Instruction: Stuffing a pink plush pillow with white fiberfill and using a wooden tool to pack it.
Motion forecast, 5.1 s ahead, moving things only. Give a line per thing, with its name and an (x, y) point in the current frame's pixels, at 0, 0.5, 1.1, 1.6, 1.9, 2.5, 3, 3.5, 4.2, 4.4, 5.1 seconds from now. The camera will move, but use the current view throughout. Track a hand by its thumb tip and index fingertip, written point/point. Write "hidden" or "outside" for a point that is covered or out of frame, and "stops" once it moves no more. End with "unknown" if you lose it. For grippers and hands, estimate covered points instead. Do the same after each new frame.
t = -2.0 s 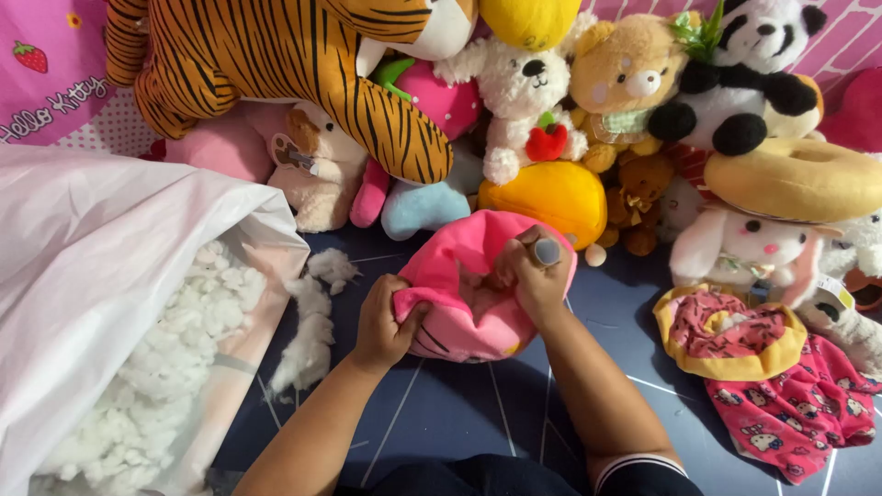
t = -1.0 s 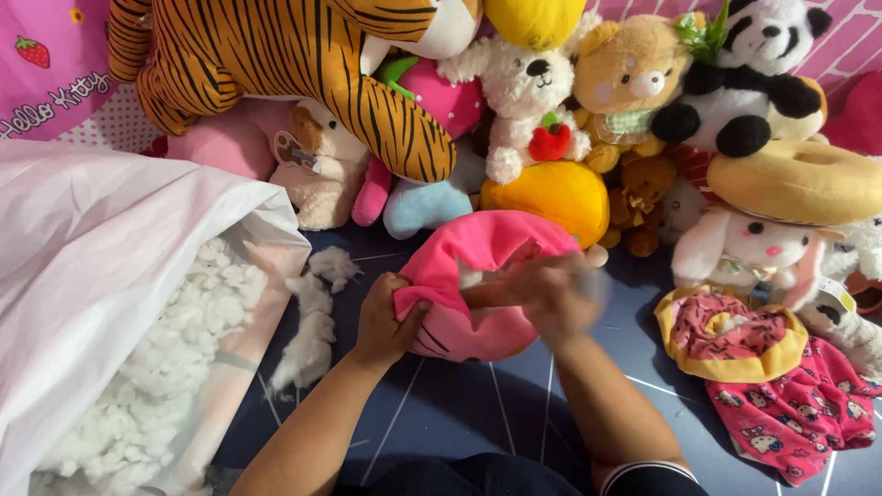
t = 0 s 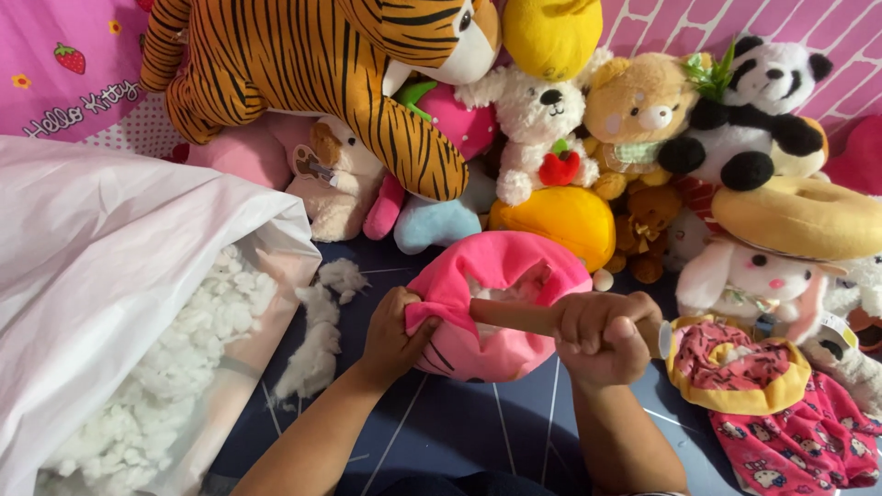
brown wooden stuffing rod: (565, 324) (542, 317) (545, 319) (544, 323) (512, 301) (515, 298) (551, 288) (561, 307) (512, 304) (539, 314) (591, 327)
right hand: (619, 323)/(613, 336) (564, 302)/(578, 317) (575, 306)/(578, 322) (566, 313)/(574, 323) (498, 285)/(504, 293) (501, 276)/(509, 291) (545, 262)/(547, 282) (589, 289)/(596, 306) (494, 288)/(504, 300) (541, 294)/(554, 309) (647, 334)/(642, 352)

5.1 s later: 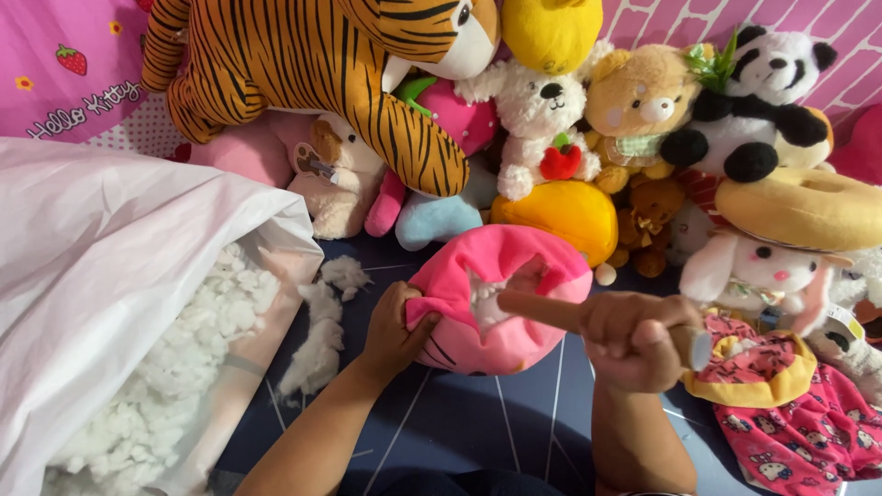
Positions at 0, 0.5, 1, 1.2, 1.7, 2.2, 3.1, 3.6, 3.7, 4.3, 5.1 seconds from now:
brown wooden stuffing rod: (593, 321) (571, 322) (532, 319) (553, 324) (544, 319) (554, 333) (546, 280) (553, 272) (561, 269) (581, 266) (608, 295)
left hand: (439, 313)/(421, 307) (439, 318)/(423, 310) (441, 318)/(423, 311) (441, 322)/(423, 310) (436, 324)/(423, 311) (435, 317)/(425, 314) (443, 321)/(417, 332) (432, 312)/(417, 322) stops
right hand: (649, 327)/(644, 345) (554, 332)/(603, 348) (540, 300)/(551, 319) (598, 312)/(602, 329) (591, 304)/(588, 321) (582, 336)/(585, 351) (534, 253)/(537, 270) (538, 245)/(540, 262) (548, 241)/(549, 261) (590, 234)/(588, 256) (574, 270)/(571, 278)

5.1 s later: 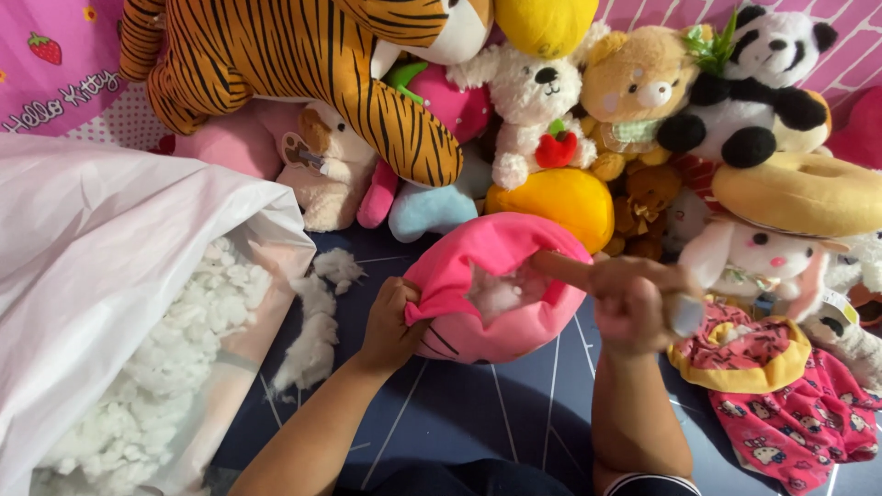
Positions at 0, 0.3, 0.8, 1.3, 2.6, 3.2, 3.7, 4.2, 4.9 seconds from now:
brown wooden stuffing rod: (606, 284) (544, 264) (559, 255) (544, 273) (529, 298) (529, 301) (519, 287) (522, 280) (545, 297)
right hand: (572, 258)/(568, 267) (537, 242)/(539, 265) (541, 235)/(550, 250) (534, 264)/(550, 274) (539, 284)/(541, 299) (516, 287)/(525, 303) (508, 262)/(510, 273) (511, 257)/(520, 265) (555, 272)/(567, 287)

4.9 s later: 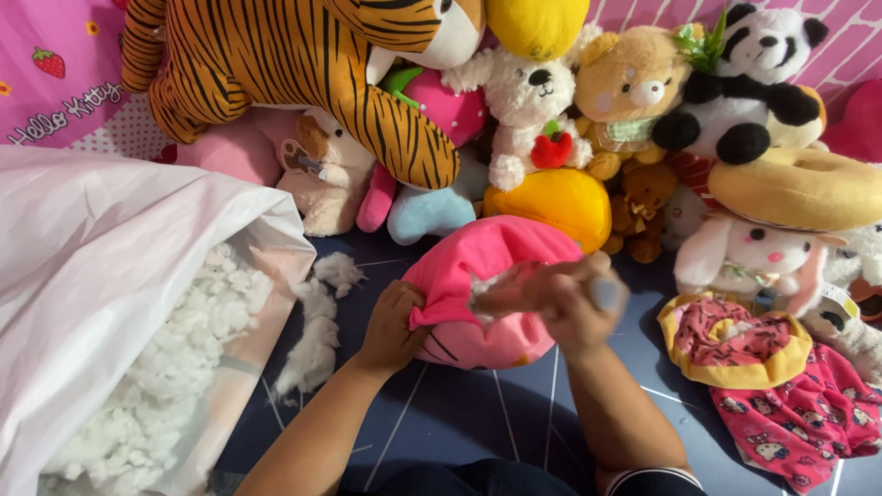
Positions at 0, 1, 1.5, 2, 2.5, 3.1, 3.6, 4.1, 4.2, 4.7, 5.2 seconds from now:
brown wooden stuffing rod: (540, 298) (518, 300) (517, 288) (518, 277) (526, 307) (513, 303) (526, 315) (562, 304) (521, 292) (566, 299) (588, 292)
right hand: (549, 272)/(561, 288) (504, 284)/(511, 301) (514, 264)/(519, 277) (507, 249)/(513, 263) (520, 294)/(530, 311) (536, 282)/(540, 297) (534, 301)/(539, 316) (588, 287)/(595, 305) (527, 268)/(534, 281) (551, 289)/(556, 302) (595, 283)/(594, 299)

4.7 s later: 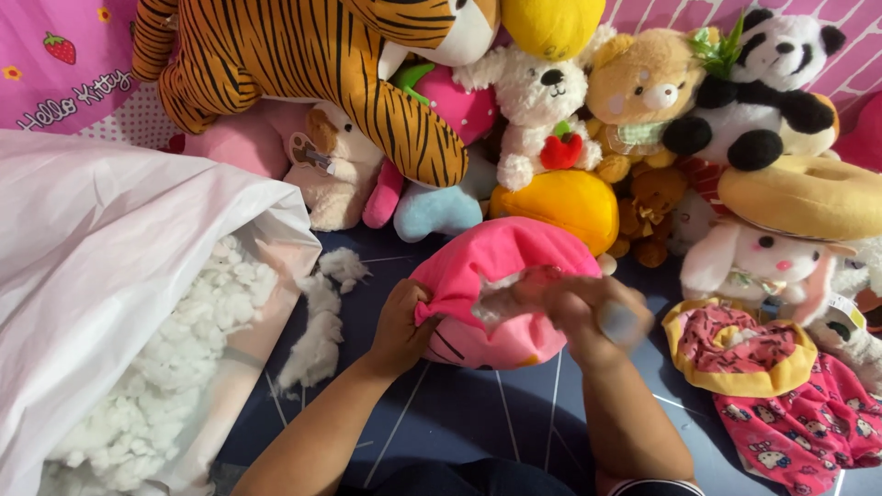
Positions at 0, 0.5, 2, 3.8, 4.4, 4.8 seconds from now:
brown wooden stuffing rod: (572, 302) (595, 295) (555, 283) (555, 320) (555, 324) (545, 307)
right hand: (557, 291)/(562, 305) (603, 287)/(601, 303) (555, 263)/(559, 285) (583, 313)/(582, 333) (582, 313)/(582, 329) (564, 288)/(570, 304)

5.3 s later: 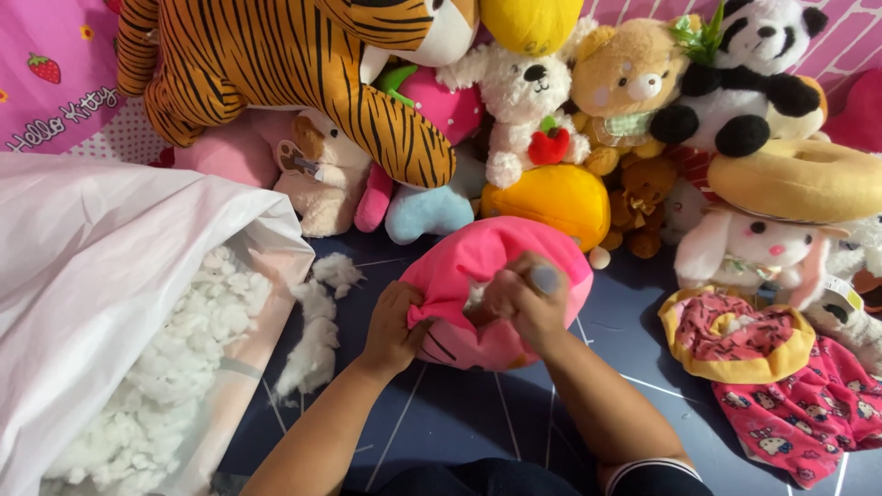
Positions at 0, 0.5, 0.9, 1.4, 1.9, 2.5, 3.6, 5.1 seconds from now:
brown wooden stuffing rod: (510, 296) (497, 292) (518, 294) (555, 297) (577, 298) (580, 293) (558, 315) (512, 301)
left hand: (436, 308)/(420, 315) (420, 301)/(414, 313) (423, 308)/(412, 316) (430, 312)/(414, 319) (428, 314)/(413, 319) (426, 312)/(412, 320) (437, 324)/(425, 325) (443, 329)/(430, 328)
right hand: (503, 275)/(509, 283) (480, 278)/(490, 289) (512, 271)/(513, 274) (552, 292)/(554, 304) (574, 288)/(575, 305) (577, 272)/(583, 289) (589, 307)/(587, 325) (498, 286)/(500, 297)

